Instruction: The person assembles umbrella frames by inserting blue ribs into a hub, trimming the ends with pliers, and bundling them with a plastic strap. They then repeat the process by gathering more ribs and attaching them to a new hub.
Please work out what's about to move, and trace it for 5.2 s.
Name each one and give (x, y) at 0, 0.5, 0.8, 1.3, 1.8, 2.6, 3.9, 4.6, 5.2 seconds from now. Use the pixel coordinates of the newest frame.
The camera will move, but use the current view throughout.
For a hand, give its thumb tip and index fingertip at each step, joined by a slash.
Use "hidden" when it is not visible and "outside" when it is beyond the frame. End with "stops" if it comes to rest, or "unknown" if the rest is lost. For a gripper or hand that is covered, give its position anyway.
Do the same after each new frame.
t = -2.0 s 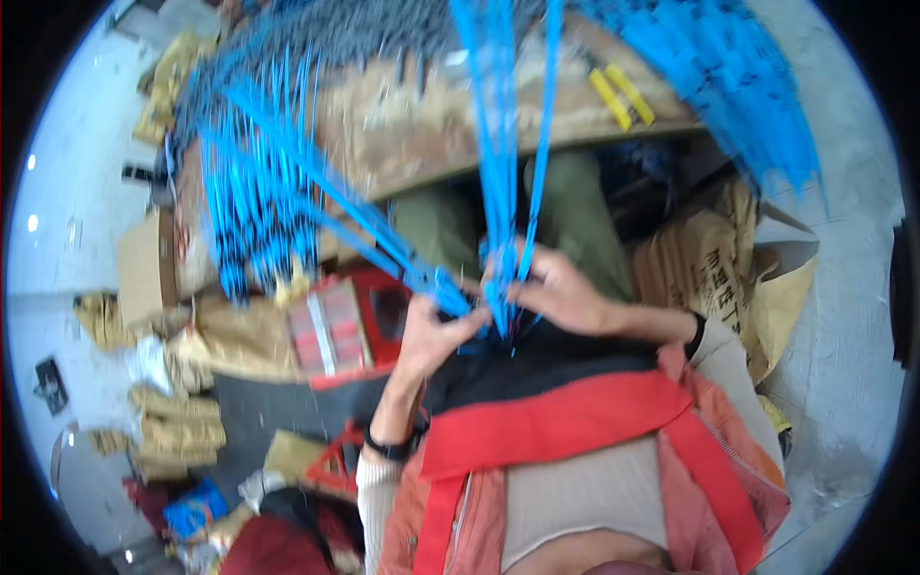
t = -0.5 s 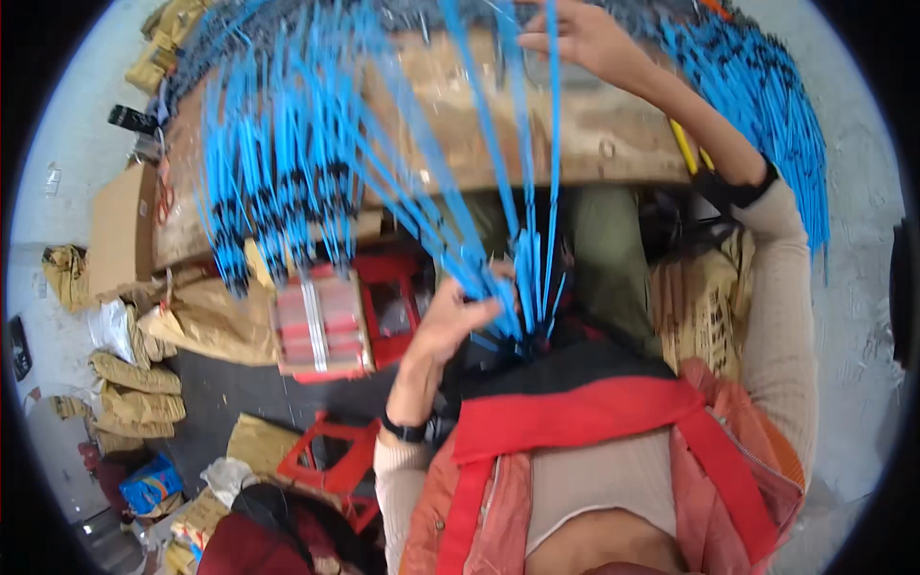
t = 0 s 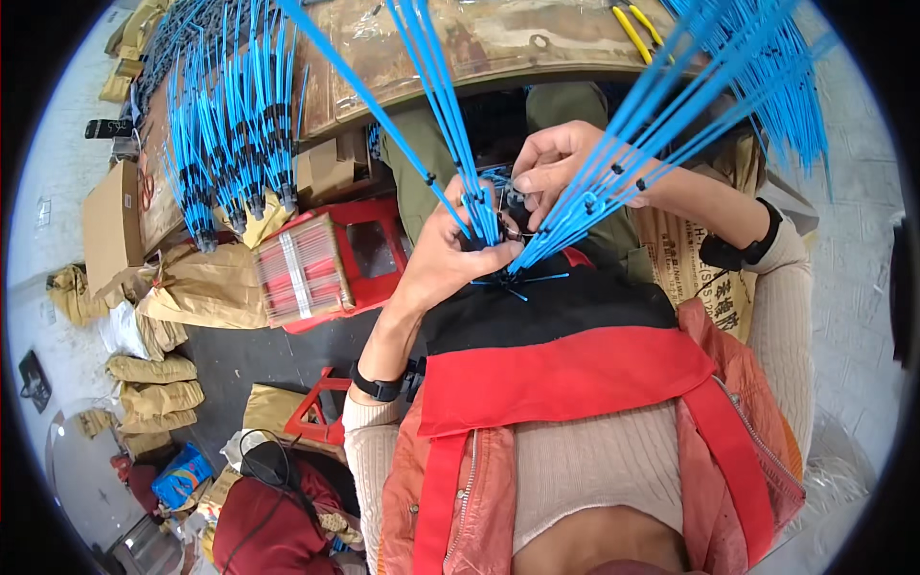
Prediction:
blue-ribbed umbrella frame: (525, 180) (531, 194) (528, 195) (522, 200) (509, 199) (489, 200) (485, 197) (473, 134) (491, 159)
grey plastic umbrella hub: (515, 201) (523, 226) (517, 225) (529, 234) (513, 221) (496, 242) (491, 242) (481, 171) (487, 184)
left hand: (518, 249)/(513, 220) (518, 263)/(516, 229) (515, 264)/(510, 238) (527, 262)/(514, 221) (517, 248)/(505, 224) (464, 258)/(471, 238) (479, 244)/(473, 232) (490, 203)/(460, 168) (512, 209)/(483, 180)
right hand: (518, 178)/(515, 185) (526, 215)/(524, 219) (522, 207)/(518, 210) (529, 220)/(526, 216) (530, 220)/(509, 201) (516, 259)/(514, 221) (504, 255)/(486, 228) (485, 189)/(482, 161) (573, 164)/(523, 139)

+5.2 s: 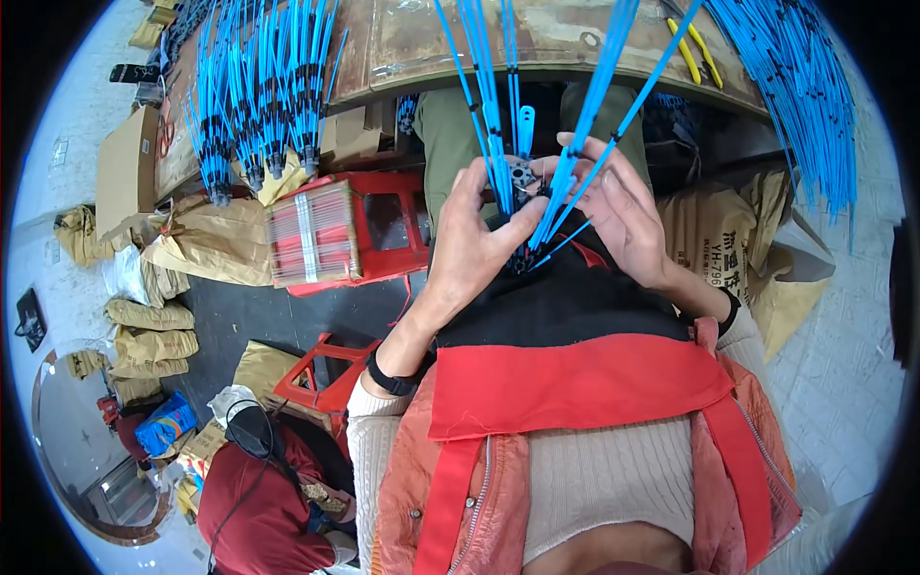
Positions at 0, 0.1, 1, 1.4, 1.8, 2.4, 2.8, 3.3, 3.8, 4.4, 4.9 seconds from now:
blue-ribbed umbrella frame: (529, 151) (528, 151) (529, 162) (471, 105) (449, 124) (500, 187) (507, 196) (467, 178) (442, 181) stops
grey plastic umbrella hub: (520, 175) (521, 181) (516, 208) (487, 164) (465, 172) (489, 228) (499, 231) (487, 206) (464, 214) (469, 213) (467, 204)
yellow-handled pliers: (689, 43) (689, 43) (689, 43) (693, 19) (702, 46) (586, 235) (567, 239) (568, 212) (550, 218) (559, 236) (553, 215)
left hand: (541, 205)/(516, 171) (541, 208)/(519, 172) (529, 225)/(524, 206) (501, 172)/(493, 160) (496, 167)/(483, 156) (538, 251)/(529, 209) (540, 262)/(543, 217) (530, 236)/(525, 192) (502, 240)/(498, 194) (506, 242)/(506, 194) (513, 242)/(512, 202)
right hand: (613, 172)/(564, 136) (613, 173)/(564, 137) (541, 225)/(539, 220) (665, 59)/(684, 48) (692, 62)/(668, 54) (594, 246)/(581, 220) (588, 244)/(572, 207) (595, 234)/(595, 192) (580, 255)/(578, 222) (580, 287)/(580, 279) (574, 235)/(571, 207)

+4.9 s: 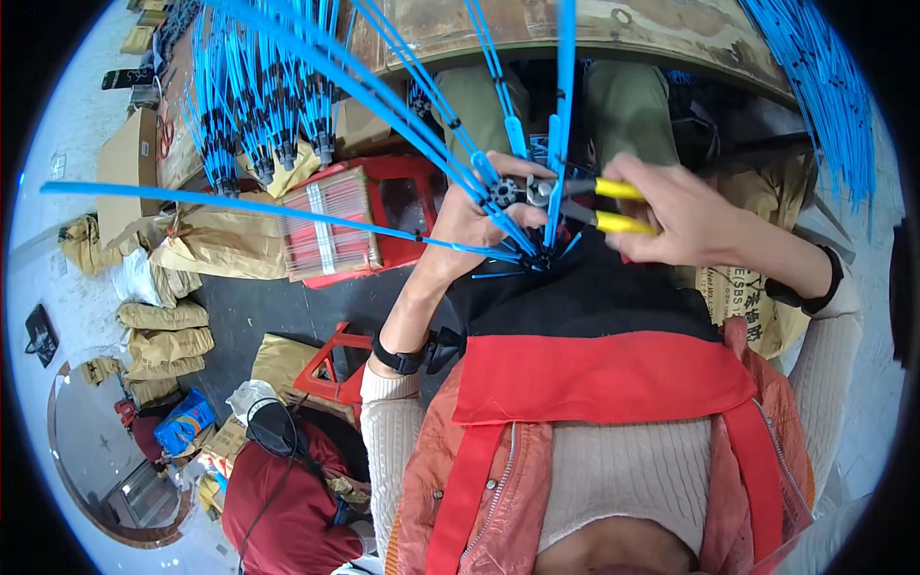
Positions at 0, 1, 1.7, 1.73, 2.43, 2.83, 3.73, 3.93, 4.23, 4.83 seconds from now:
blue-ribbed umbrella frame: (474, 165) (518, 154) (191, 160) (194, 154) hidden hidden hidden hidden hidden hidden
grey plastic umbrella hub: (502, 191) (520, 201) hidden hidden hidden hidden hidden hidden hidden hidden
yellow-handled pliers: (599, 204) (615, 218) (606, 72) (592, 70) (698, 30) (707, 27) stops
white plastic strap: hidden hidden hidden hidden hidden hidden hidden (578, 95) (400, 292) (544, 129)
left hand: (554, 232)/(549, 188) (570, 242)/(547, 201) (150, 76)/(160, 93) (164, 63)/(172, 79) outside (684, 266)/(699, 257) (528, 97)/(546, 95) (409, 210)/(416, 202) (435, 298)/(439, 264) (497, 125)/(533, 109)
right hand: (616, 224)/(610, 192) (610, 230)/(642, 250) (606, 55)/(610, 87) (600, 59)/(604, 91) (694, 43)/(701, 31) (867, 187)/(873, 168) (730, 73)/(735, 71) (418, 234)/(429, 224) (411, 311)/(421, 302) (725, 181)/(714, 157)

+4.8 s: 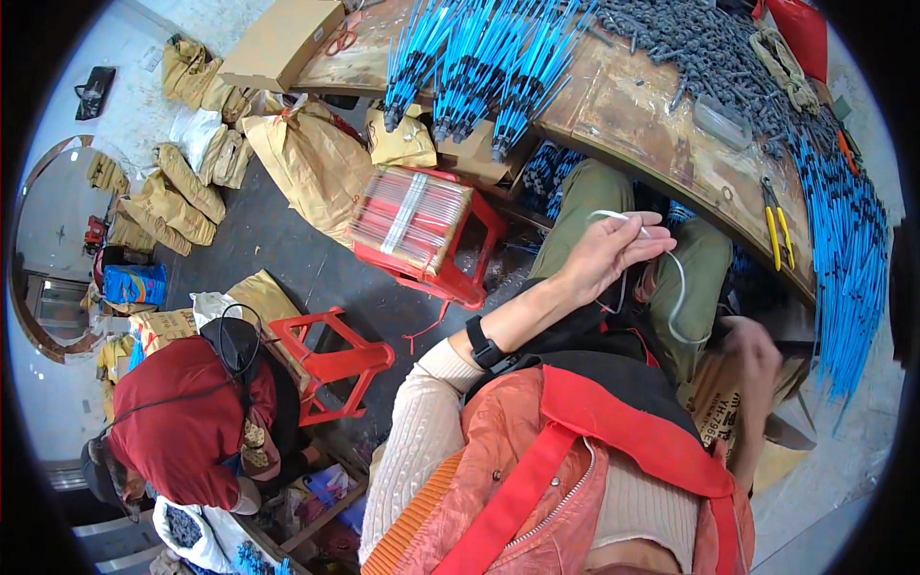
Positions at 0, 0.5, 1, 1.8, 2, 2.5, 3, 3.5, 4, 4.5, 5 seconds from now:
white plastic strap: (654, 237) (508, 205) (502, 31) (458, 56) (458, 59) (506, 126) (596, 241) (600, 249) (630, 79) (635, 138) (671, 365)
bundle of blue umbrella frames: (482, 60) (482, 60) (482, 60) (471, 52) (472, 50) (508, 117) (603, 178) (608, 151) outside outside (466, 379)
left hand: (632, 217)/(652, 222) (481, 212)/(510, 203) (421, 17)/(440, 21) (402, 57)/(401, 63) (402, 65)/(401, 73) (460, 123)/(474, 128) (548, 199)/(563, 195) (575, 177)/(594, 179) outside (554, 46)/(576, 40) (617, 285)/(603, 317)
right hand: (745, 330)/(743, 313) (539, 197)/(516, 204) (584, 53)/(572, 63) (507, 52)/(497, 66) (509, 59)/(495, 72) (567, 136)/(555, 149) (663, 240)/(652, 249) (664, 211)/(647, 222) (711, 54)/(693, 62) (708, 110)/(691, 114) (643, 377)/(634, 384)

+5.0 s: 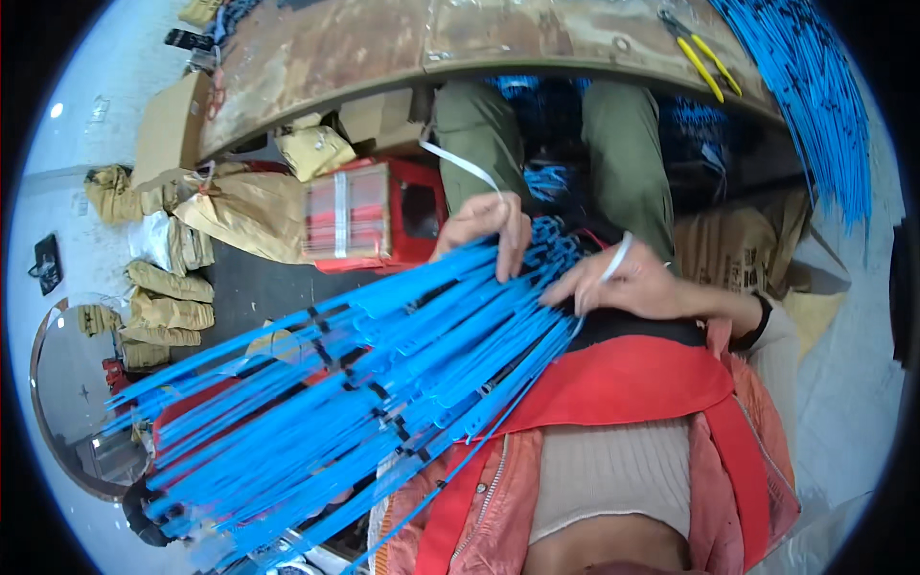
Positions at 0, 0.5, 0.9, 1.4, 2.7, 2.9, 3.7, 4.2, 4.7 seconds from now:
white plastic strap: (611, 266) (551, 237) (537, 230) (520, 206) (470, 242) (485, 239) (467, 216) (546, 210) (541, 214)
bundle of blue umbrella frames: (395, 367) (408, 361) (394, 326) (397, 204) (407, 266) (404, 267) (434, 292) (487, 270) (496, 267)
left hand: (505, 207)/(510, 247) (551, 233)/(557, 275) (506, 181)/(537, 212) (493, 208)/(509, 214) (493, 303)/(501, 301) (478, 303)/(481, 297) (475, 252)/(475, 258) (531, 196)/(532, 213) (525, 174)/(515, 185)
right hand: (579, 293)/(579, 302) (539, 197)/(544, 198) (593, 248)/(598, 264) (530, 215)/(532, 229) (471, 242)/(476, 234) (497, 260)/(499, 255) (481, 219)/(476, 214) (581, 231)/(573, 215) (586, 233)/(584, 233)

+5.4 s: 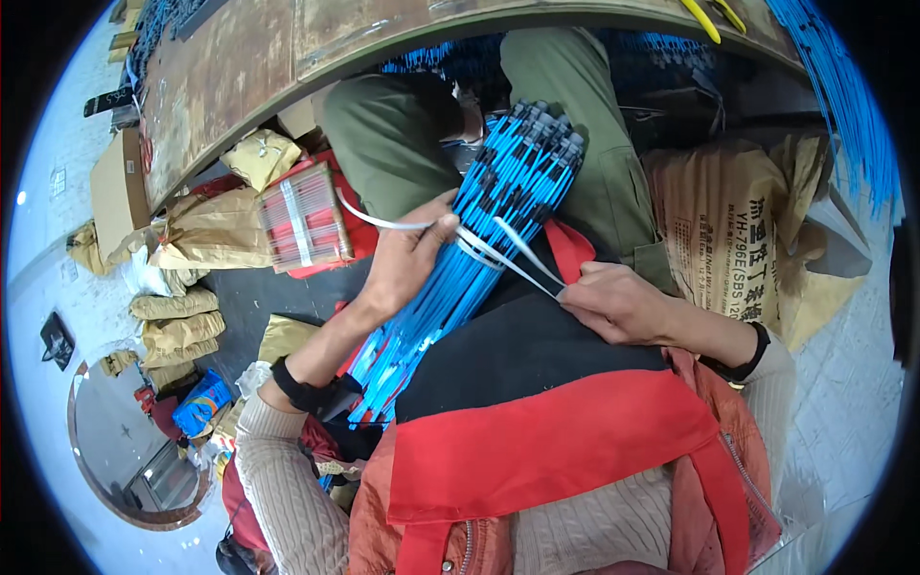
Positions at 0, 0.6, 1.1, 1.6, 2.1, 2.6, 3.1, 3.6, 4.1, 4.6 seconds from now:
white plastic strap: (482, 249) (434, 315) (422, 314) (480, 204) (458, 203) (439, 207) (481, 213) (485, 198) (473, 199) (476, 202)
bundle of blue umbrella frames: (460, 266) (472, 264) (470, 257) (438, 258) (432, 239) (425, 255) (421, 258) (428, 252) stops
left hand: (453, 219)/(448, 229) (408, 294)/(405, 303) (412, 303)/(413, 305) (452, 175)/(449, 182) (426, 192)/(448, 178) (439, 216)/(437, 222) (453, 206)/(454, 202) (452, 202)/(450, 201) (456, 184)/(439, 184) (477, 190)/(474, 188)
right hand: (571, 313)/(568, 306) (535, 254)/(524, 249) (378, 172)/(371, 166) (456, 158)/(468, 153) (475, 199)/(478, 195) (462, 232)/(453, 228) (483, 184)/(472, 173) (496, 185)/(484, 172) (515, 216)/(511, 207) (487, 179)/(487, 195)

